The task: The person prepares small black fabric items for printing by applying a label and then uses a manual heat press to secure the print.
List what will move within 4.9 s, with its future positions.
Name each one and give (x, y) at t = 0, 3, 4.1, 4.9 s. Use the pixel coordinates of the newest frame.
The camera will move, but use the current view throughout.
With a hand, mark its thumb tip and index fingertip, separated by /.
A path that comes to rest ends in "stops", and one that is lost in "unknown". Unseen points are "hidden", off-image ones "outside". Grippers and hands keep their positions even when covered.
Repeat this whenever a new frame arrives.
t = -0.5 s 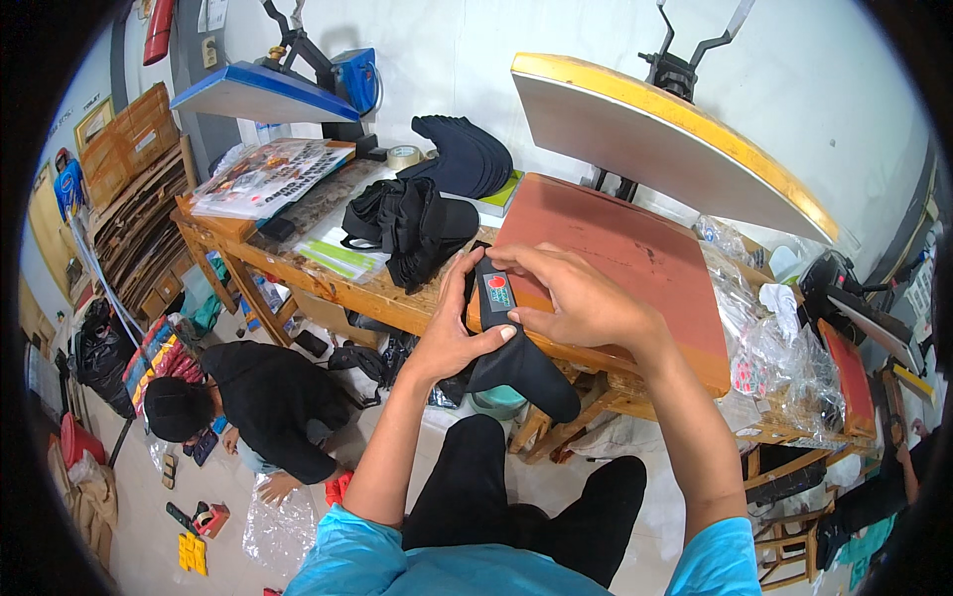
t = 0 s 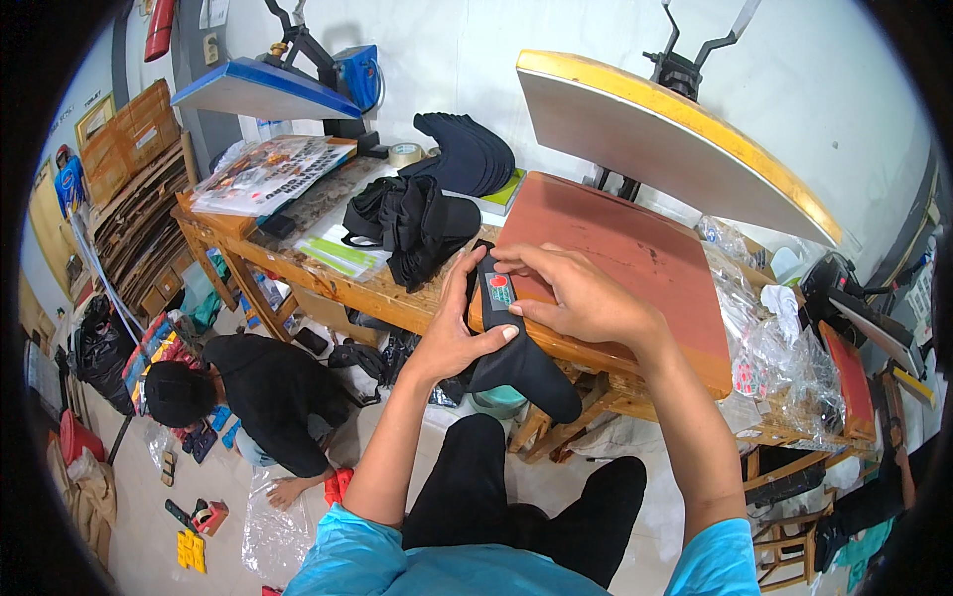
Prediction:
black visor cap: (517, 358) (524, 362) (522, 377) (522, 377)
yellow heat press lid with lever: (673, 142) (631, 250) (614, 271) (687, 283)
left hand: (512, 332)/(477, 250) (511, 338)/(479, 259) (530, 249)/(504, 167) (628, 239)/(662, 225)
right hand: (517, 309)/(497, 253) (748, 59)/(786, 77) (689, 217)/(732, 217) (628, 268)/(646, 290)

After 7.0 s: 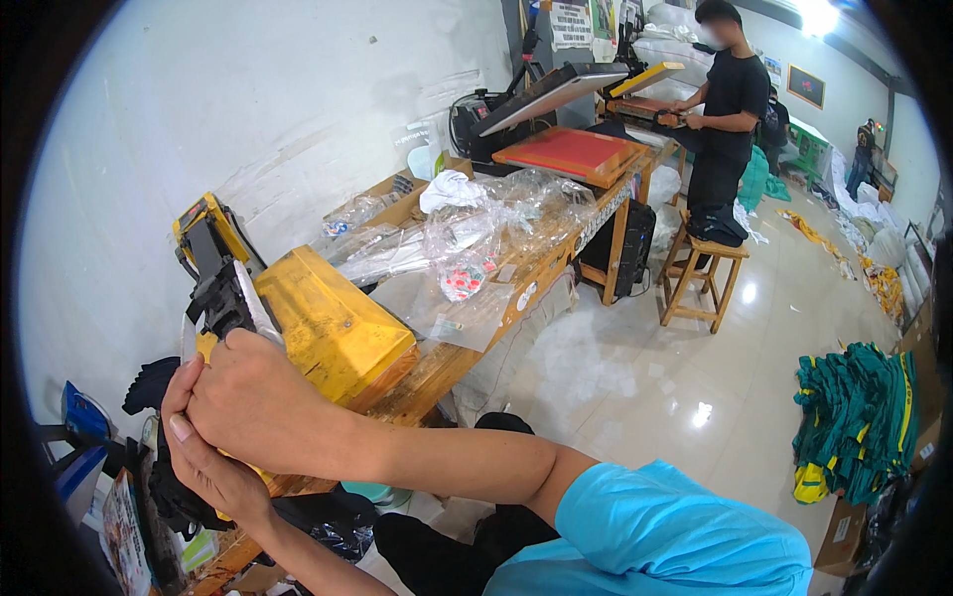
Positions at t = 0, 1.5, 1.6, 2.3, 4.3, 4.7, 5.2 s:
black visor cap: (310, 510) (310, 510) (310, 510) (299, 518) (296, 492) (297, 503) (298, 507)
yellow heat press lid with lever: (310, 337) (304, 335) (304, 337) (303, 342) (192, 260) (166, 293) (166, 293)
small clear label transfer film: hidden hidden hidden hidden (251, 462) (242, 481) (242, 480)
left hand: (167, 422)/(190, 366) (241, 550)/(205, 538) (248, 559)/(214, 554) (280, 538)/(271, 529) (299, 502)/(286, 498) (294, 517)/(280, 516) (259, 492)/(218, 477)

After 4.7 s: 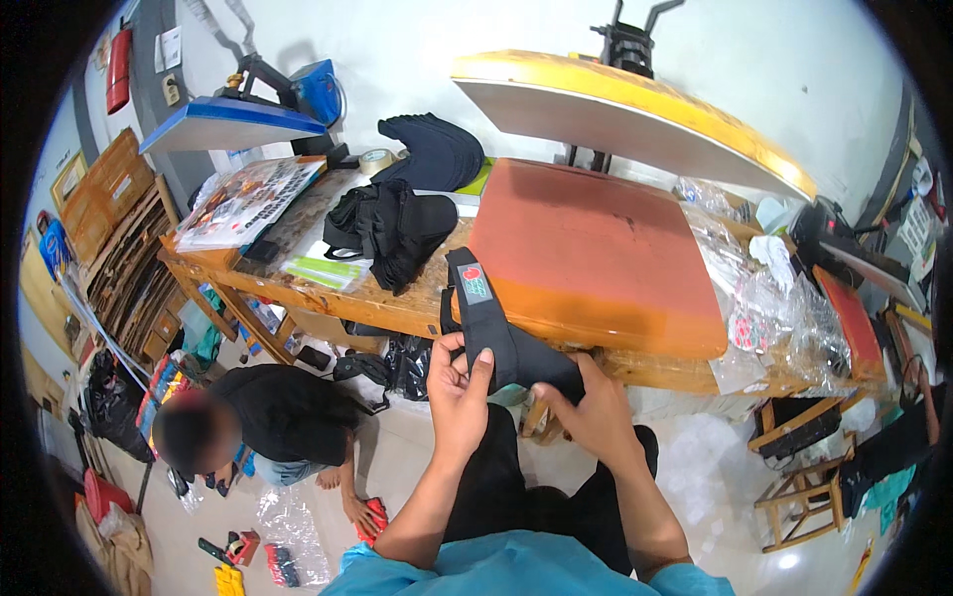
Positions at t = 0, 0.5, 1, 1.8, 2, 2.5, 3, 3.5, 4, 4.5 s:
black visor cap: (508, 349) (507, 353) (508, 351) (480, 334) (475, 341) (494, 363) (503, 358) stops
left hand: (486, 353)/(472, 339) (486, 307)/(456, 259) (490, 321)/(456, 259) (491, 322)/(456, 256) (493, 324)/(460, 256) stops
right hand: (548, 380)/(567, 361) (546, 377)/(550, 359) (550, 377)/(555, 364) (467, 353)/(483, 291) (467, 355)/(481, 293) (486, 301)/(482, 256) (494, 282)/(486, 275) (492, 277)/(482, 274) (488, 272)/(485, 261) (487, 281)/(477, 268)

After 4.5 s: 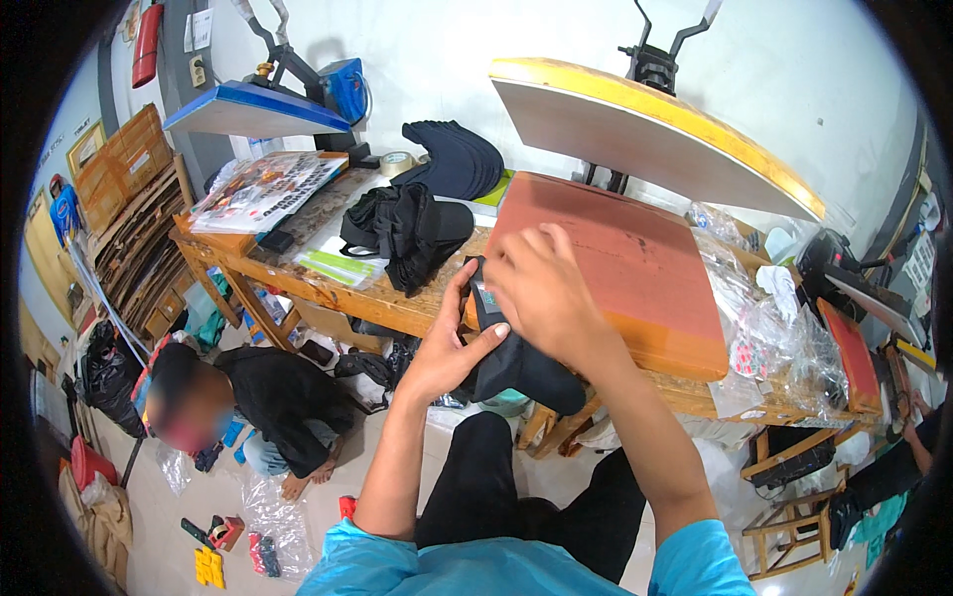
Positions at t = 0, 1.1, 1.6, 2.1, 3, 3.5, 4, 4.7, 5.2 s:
yellow heat press lid with lever: (652, 131) (652, 131) (652, 131) (652, 131) (652, 131) (653, 134) (615, 219) (597, 254) (593, 258)
small clear label transfer film: (488, 297) (668, 509) (673, 479) (661, 471) hidden hidden hidden hidden hidden
left hand: (508, 330)/(475, 261) (475, 307)/(452, 249) unknown
right hand: (500, 288)/(491, 274) (673, 514)/(672, 515) (682, 487)/(675, 488) (679, 476)/(674, 476) unknown

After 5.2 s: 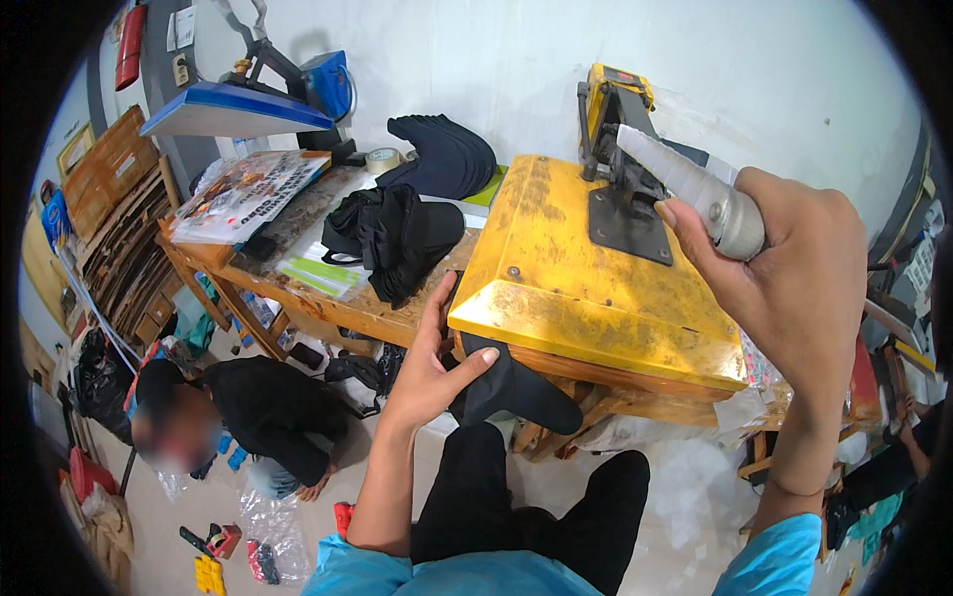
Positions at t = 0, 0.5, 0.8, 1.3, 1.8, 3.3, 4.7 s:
black visor cap: (509, 384) (529, 405) (529, 405) (529, 405) (529, 405) (529, 405) (501, 385)
yellow heat press lid with lever: (596, 268) (639, 305) (512, 266) (678, 281) (667, 289) (645, 286) (579, 273)
left hand: (498, 353)/(453, 277) (643, 279)/(626, 148) (756, 248)/(757, 230) (694, 233)/(702, 248) (612, 209)/(651, 213) (543, 176)/(600, 170) (471, 376)/(467, 378)
right hand: (675, 209)/(751, 237) (680, 215)/(724, 207) (692, 263)/(709, 247) (645, 290)/(653, 293) (610, 276)/(618, 283) (558, 244)/(566, 253) (640, 281)/(670, 294)

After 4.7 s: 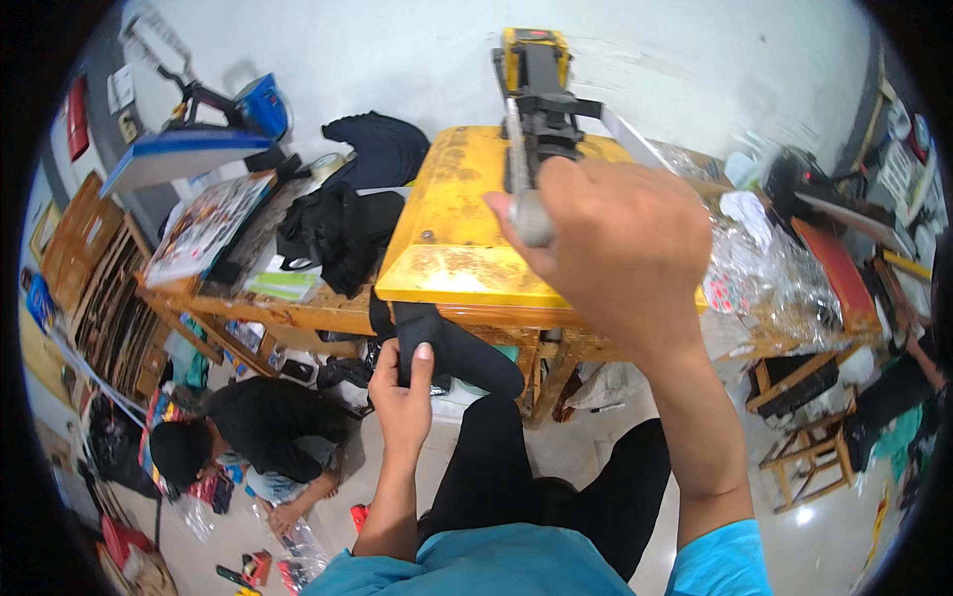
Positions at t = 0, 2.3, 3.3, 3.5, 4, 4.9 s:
black visor cap: (447, 347) (385, 453) (417, 456) (417, 460) (454, 465) (386, 406)
yellow heat press lid with lever: (499, 223) (563, 89) stops
left hand: (422, 345)/(421, 348) (401, 456)/(382, 411) (382, 431)/(398, 432) (378, 431)/(398, 430) (448, 485)/(460, 483) (386, 437)/(358, 414)
right hand: (532, 210)/(564, 214) (397, 356)/(404, 227) (469, 483)/(464, 470) (471, 483)/(466, 471) (470, 473)/(462, 441) (389, 426)/(408, 412)

